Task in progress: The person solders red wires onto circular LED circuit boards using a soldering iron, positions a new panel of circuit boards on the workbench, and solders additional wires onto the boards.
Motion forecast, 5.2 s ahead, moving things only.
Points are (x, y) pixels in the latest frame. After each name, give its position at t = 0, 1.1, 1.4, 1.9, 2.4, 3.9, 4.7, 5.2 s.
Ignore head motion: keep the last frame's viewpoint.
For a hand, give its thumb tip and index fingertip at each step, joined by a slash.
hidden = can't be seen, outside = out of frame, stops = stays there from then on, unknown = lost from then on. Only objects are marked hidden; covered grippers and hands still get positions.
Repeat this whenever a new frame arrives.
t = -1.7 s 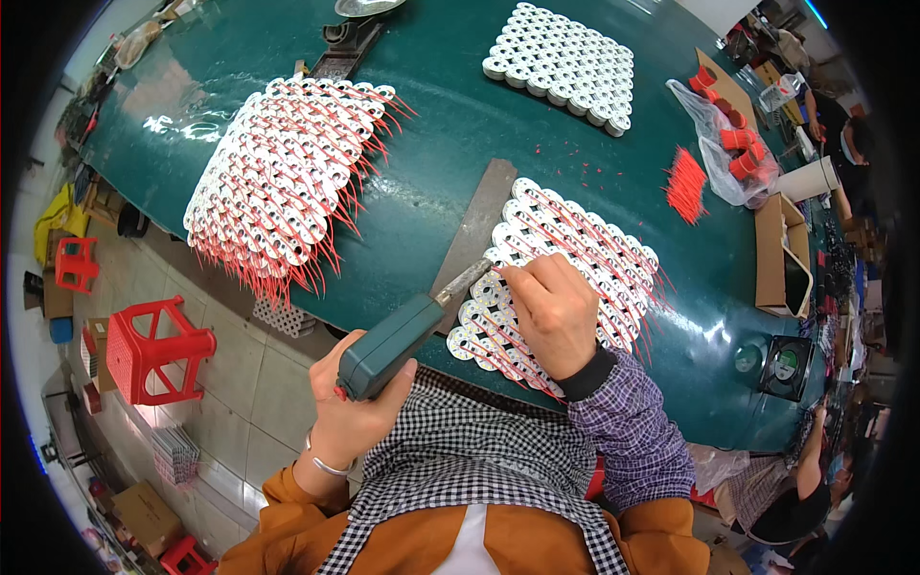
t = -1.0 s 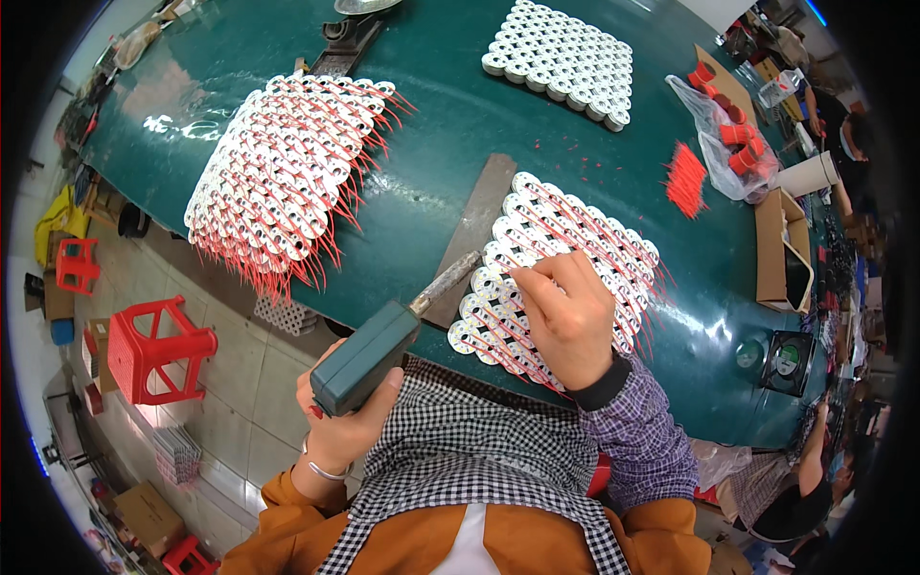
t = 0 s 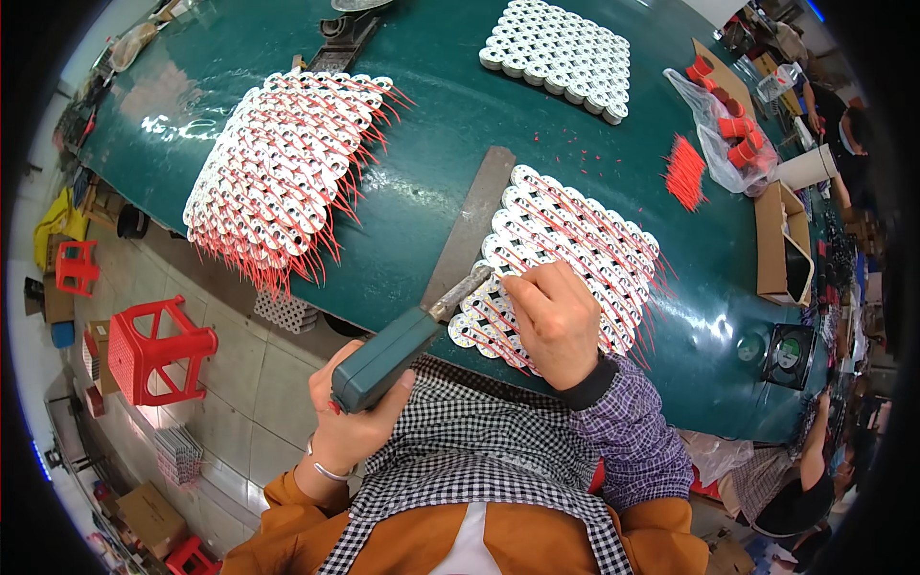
dark green soldering gun: (400, 345) (402, 322) (371, 319) (328, 284) (355, 263) (395, 348) (341, 336) (414, 210)
left hand: (409, 378)/(397, 363) (408, 356)/(395, 338) (390, 358)/(371, 335) (356, 311)/(342, 289) (381, 310)/(367, 305) (404, 380)/(391, 362) (369, 364)/(354, 344) (396, 296)/(392, 278)

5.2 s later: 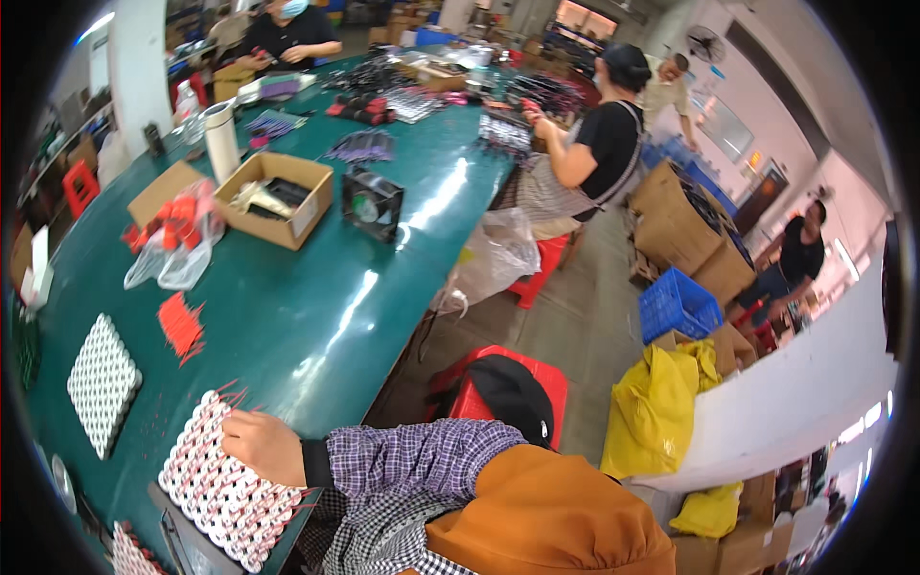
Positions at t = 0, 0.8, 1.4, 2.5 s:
dark green soldering gun: (178, 558) outside outside outside
right hand: (240, 455)/(239, 452) (229, 317)/(230, 316) (351, 264)/(360, 237) (284, 429)/(259, 396)

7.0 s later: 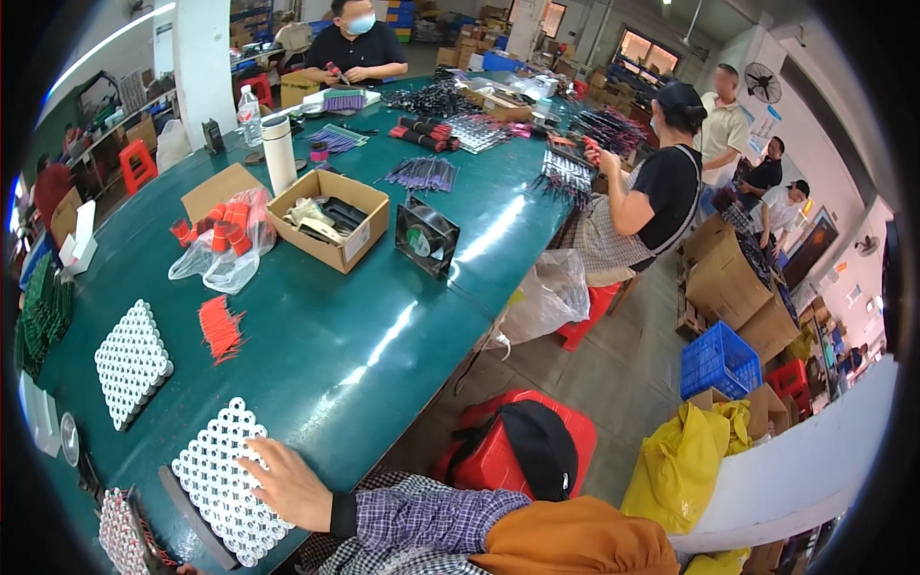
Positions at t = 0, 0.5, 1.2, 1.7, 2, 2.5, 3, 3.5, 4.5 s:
dark green soldering gun: (155, 553) (193, 527) (196, 540) (191, 552) (175, 515) (164, 503) (166, 503) (156, 491) (149, 469)
white panel of round LED boards: (234, 482) (245, 476) (260, 468) stops
left hand: outside/(182, 567) (219, 549)/(217, 530) (221, 556)/(213, 535) (215, 563)/(218, 541) (203, 557)/(204, 538) (202, 556)/(202, 540) (205, 558)/(203, 542) (211, 566)/(192, 547) (185, 551)/(186, 532)
right hand: (256, 495)/(237, 466) (278, 498)/(262, 461) (294, 425)/(275, 400) (247, 354)/(247, 349) (248, 353)/(249, 346) (238, 350)/(240, 345) stops

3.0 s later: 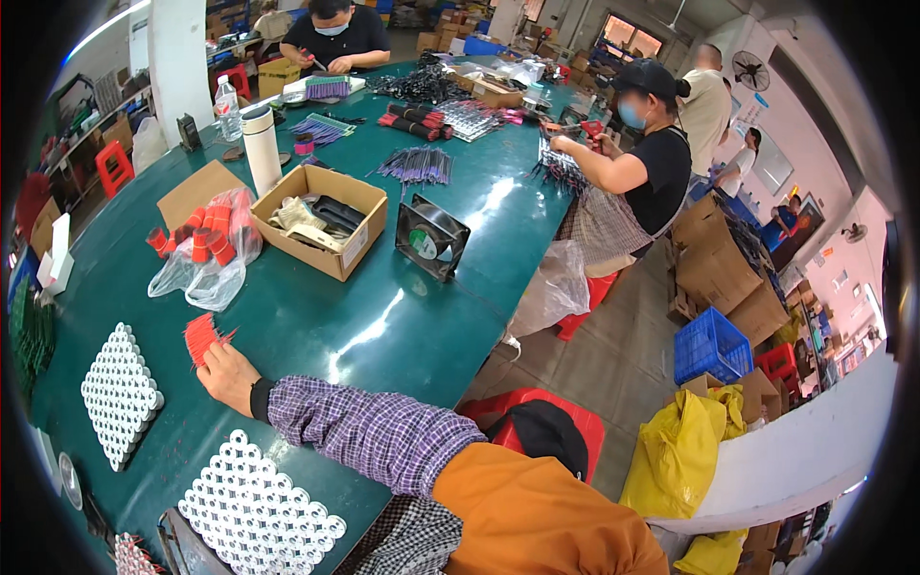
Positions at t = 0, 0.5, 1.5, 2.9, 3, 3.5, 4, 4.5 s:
dark green soldering gun: (172, 558) (159, 545) (148, 527) outside outside outside outside outside
small bunch of red wires: hidden hidden hidden hidden hidden (282, 426) (348, 514) (346, 517)
right hand: (211, 378)/(211, 372) (210, 380)/(212, 375) (208, 382)/(212, 377) (258, 403)/(260, 401) (261, 405)/(263, 402) (290, 420)/(292, 423) (359, 508)/(348, 507) (362, 508)/(346, 510)

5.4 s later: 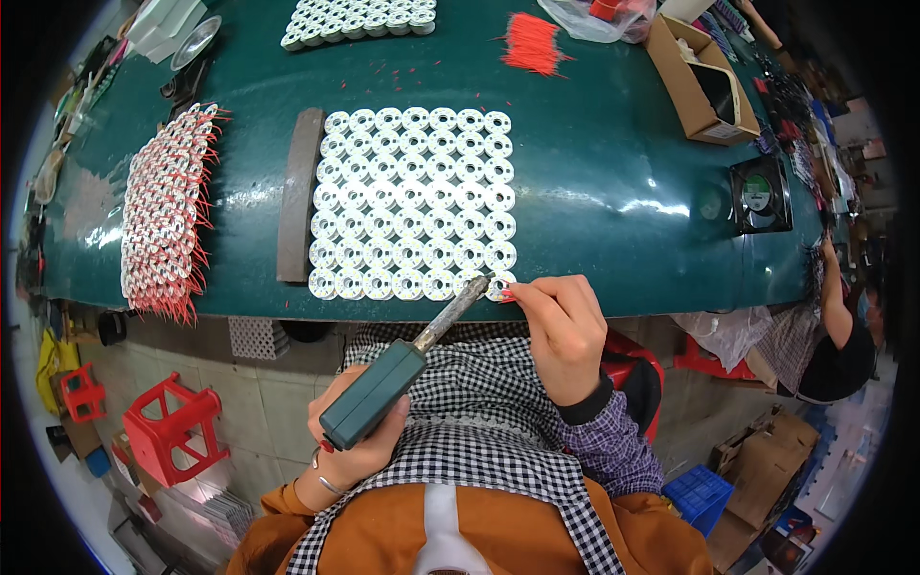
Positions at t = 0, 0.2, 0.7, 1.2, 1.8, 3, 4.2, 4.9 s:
dark green soldering gun: (388, 378) (391, 377) (398, 376) (394, 377) (376, 382) (389, 358) (406, 346) (384, 346)
small bunch of red wires: (509, 293) (499, 297) (498, 298) (498, 301) (497, 300) (500, 272) (508, 266) (512, 251)
left hand: (402, 403)/(392, 385) (405, 401)/(394, 382) (408, 399)/(397, 382) (406, 398)/(394, 386) (394, 410)/(385, 390) (403, 380)/(395, 360) (413, 370)/(407, 353) (396, 371)/(388, 347)
right hand: (526, 305)/(522, 289) (519, 308)/(515, 293) (519, 307)/(514, 294) (520, 307)/(512, 294) (519, 308)/(513, 294) (517, 284)/(517, 268) (527, 273)/(526, 260) (529, 256)/(530, 244)

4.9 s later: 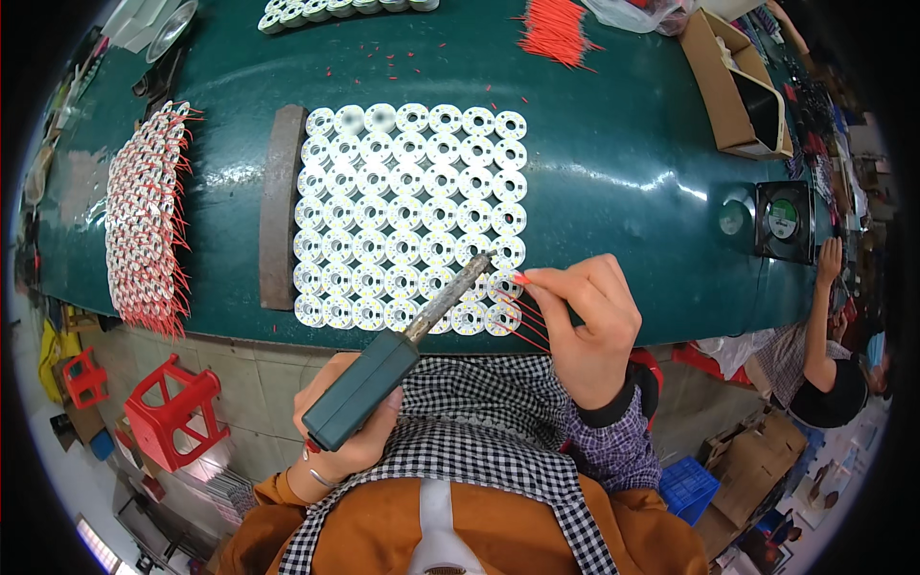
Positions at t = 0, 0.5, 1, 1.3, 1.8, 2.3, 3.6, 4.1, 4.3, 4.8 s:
dark green soldering gun: (378, 371) (387, 361) (386, 359) (377, 365) (394, 353) (399, 348) (389, 351) (399, 351) (403, 352) (378, 358)
small bunch of red wires: (519, 279) (502, 263) (502, 264) (503, 265) (515, 260) (514, 257) (522, 252) (514, 259) stops
left hand: (391, 396)/(382, 373) (397, 381)/(391, 362) (398, 382)/(391, 365) (392, 385)/(384, 365) (402, 375)/(398, 353) (406, 372)/(402, 357) (401, 370)/(396, 350) (406, 374)/(403, 357) (407, 376)/(405, 361) (396, 376)/(390, 355)
right hand: (537, 284)/(540, 275) (521, 271)/(518, 260) (521, 273)/(521, 261) (524, 272)/(522, 262) (533, 264)/(532, 257) stops

